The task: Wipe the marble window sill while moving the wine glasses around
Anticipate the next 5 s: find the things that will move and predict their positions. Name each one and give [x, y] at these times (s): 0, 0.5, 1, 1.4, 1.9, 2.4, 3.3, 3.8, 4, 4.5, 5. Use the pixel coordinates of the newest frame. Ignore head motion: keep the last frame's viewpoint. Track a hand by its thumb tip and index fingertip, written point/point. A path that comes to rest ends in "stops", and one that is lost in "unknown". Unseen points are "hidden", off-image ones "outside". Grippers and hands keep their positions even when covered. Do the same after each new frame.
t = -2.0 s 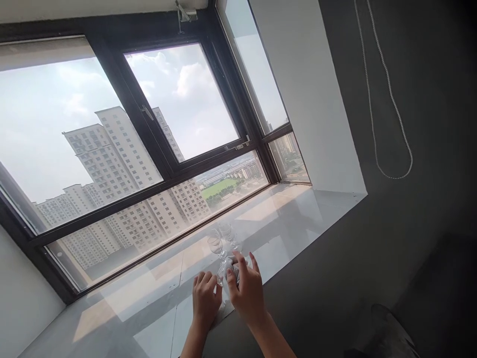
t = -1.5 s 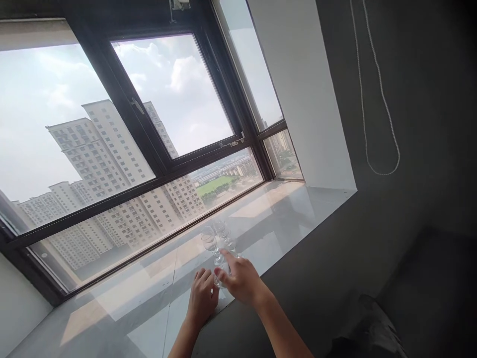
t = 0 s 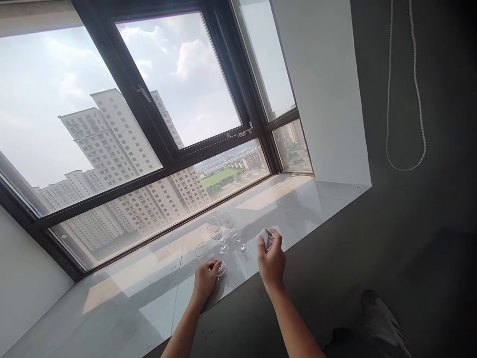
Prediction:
clear wine glass: [209, 257] [214, 251] [216, 248] [216, 243] [188, 257] [159, 260] [155, 267] stops
large clear wine glass: [216, 233] [216, 233] [216, 233] [216, 233] [216, 233] [216, 233] [216, 233] [216, 233] [214, 231] [208, 236] [152, 286]
left hand: [221, 260]/[219, 270] [222, 262]/[222, 261] [228, 261]/[226, 254] [232, 254]/[230, 245] [201, 267]/[202, 258] [171, 268]/[172, 263] [164, 277]/[162, 279] [204, 263]/[205, 259] [224, 249]/[224, 240] [221, 252]/[221, 247] [173, 304]/[173, 292]

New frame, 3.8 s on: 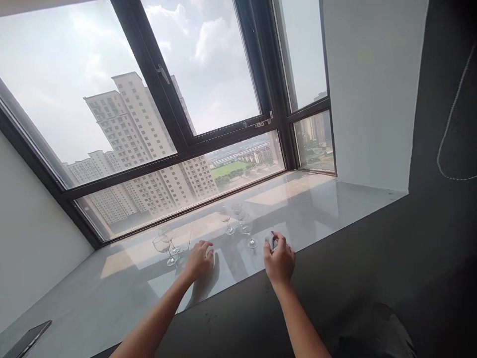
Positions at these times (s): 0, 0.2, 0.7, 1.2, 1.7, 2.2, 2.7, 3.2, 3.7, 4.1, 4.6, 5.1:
large clear wine glass: [226, 220] [224, 221] [217, 225] [162, 265] [151, 265] stops
small clear wine glass: [247, 233] [247, 233] [247, 233] [247, 233] [247, 233] [247, 233] [247, 233] [246, 232] [212, 232] [188, 235] stops
left hand: [211, 250]/[212, 247] [231, 239]/[232, 231] [228, 242]/[229, 237] [180, 284]/[180, 273] [168, 285]/[169, 274] [163, 285]/[166, 292] [247, 256]/[251, 248] [251, 250]/[255, 241] [221, 251]/[223, 244] [198, 247]/[199, 243] unknown

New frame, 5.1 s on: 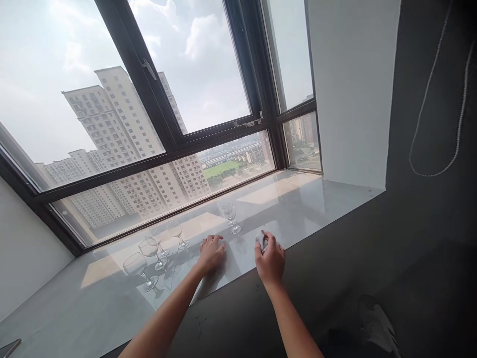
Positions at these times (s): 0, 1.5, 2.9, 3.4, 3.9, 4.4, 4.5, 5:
clear wine glass: [231, 217] [164, 249] stops
slender clear wine glass: [226, 209] [226, 209] [195, 247] [166, 264] [167, 265] [167, 264] [175, 262] [205, 237]
left hand: [222, 244]/[221, 239] [180, 266]/[175, 257] [204, 274]/[209, 263] [170, 283]/[173, 272] [171, 283]/[173, 272] [178, 281]/[185, 275] [188, 275]/[193, 272] [220, 251]/[223, 251]

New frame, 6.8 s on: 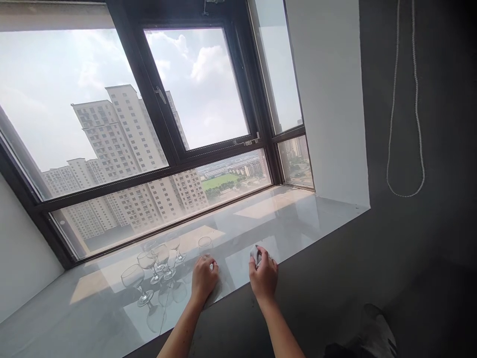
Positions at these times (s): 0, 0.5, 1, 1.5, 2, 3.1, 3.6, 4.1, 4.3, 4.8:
slender clear wine glass: [207, 249] [207, 249] [207, 249] [207, 249] [207, 248] [208, 245] [214, 250] [212, 252] [214, 254] [220, 258]

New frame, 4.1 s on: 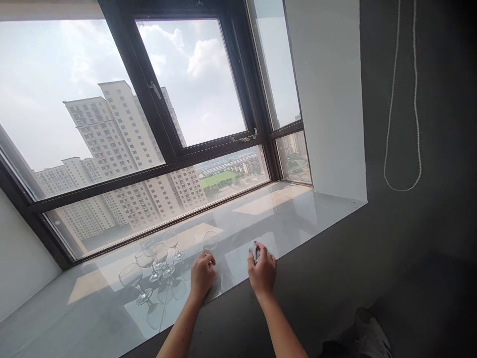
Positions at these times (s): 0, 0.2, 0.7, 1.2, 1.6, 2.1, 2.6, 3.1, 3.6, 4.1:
gray cloth: [256, 252] [256, 252] [256, 252] [232, 259] [220, 259] [224, 274] [224, 264] [239, 249] [222, 260] [235, 252]
slender clear wine glass: [211, 250] [213, 252] [219, 255] [223, 262] [217, 263] [217, 267] [215, 265] [193, 247] [198, 243] [202, 240]
left hand: [207, 264]/[214, 266] [208, 263]/[216, 264] [210, 266]/[216, 272] [212, 270]/[218, 275] [211, 271]/[212, 277] [208, 274]/[211, 278] [208, 272]/[214, 274] [205, 264]/[205, 243] [220, 267]/[210, 242] [220, 262]/[210, 240]
right hand: [253, 253]/[256, 245] [253, 252]/[256, 245] [253, 253]/[255, 245] [233, 258]/[234, 245] [220, 263]/[222, 240] [235, 281]/[222, 246] [228, 272]/[225, 243] [240, 251]/[247, 239] [222, 263]/[229, 246] [236, 252]/[243, 239]

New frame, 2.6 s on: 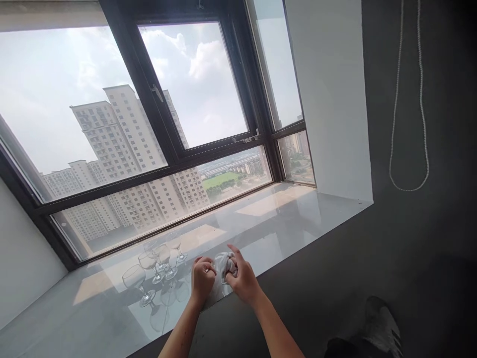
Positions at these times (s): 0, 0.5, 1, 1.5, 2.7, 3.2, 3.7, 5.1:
gray cloth: [227, 266] [242, 252] [224, 263] [237, 254] [264, 247] stops
large clear wine glass: [137, 281] [137, 281] [137, 281] [137, 281] [137, 281] [137, 281] [137, 281] [192, 264]
slender clear wine glass: [217, 267] [195, 250] [200, 245] [204, 243] [225, 224] [225, 216] [227, 221] [227, 221]
left hand: [210, 274]/[216, 277] [207, 266]/[207, 245] [222, 269]/[212, 244] [223, 264]/[212, 243] [234, 239]/[232, 228] [236, 227]/[230, 219] [237, 238]/[235, 237] [192, 272]/[192, 270]
right hand: [230, 274]/[227, 245] [242, 254]/[249, 241] [225, 265]/[231, 248] [238, 255]/[245, 241] [265, 255]/[270, 237] [265, 255]/[270, 237] [264, 254]/[269, 237] [262, 256]/[268, 240]

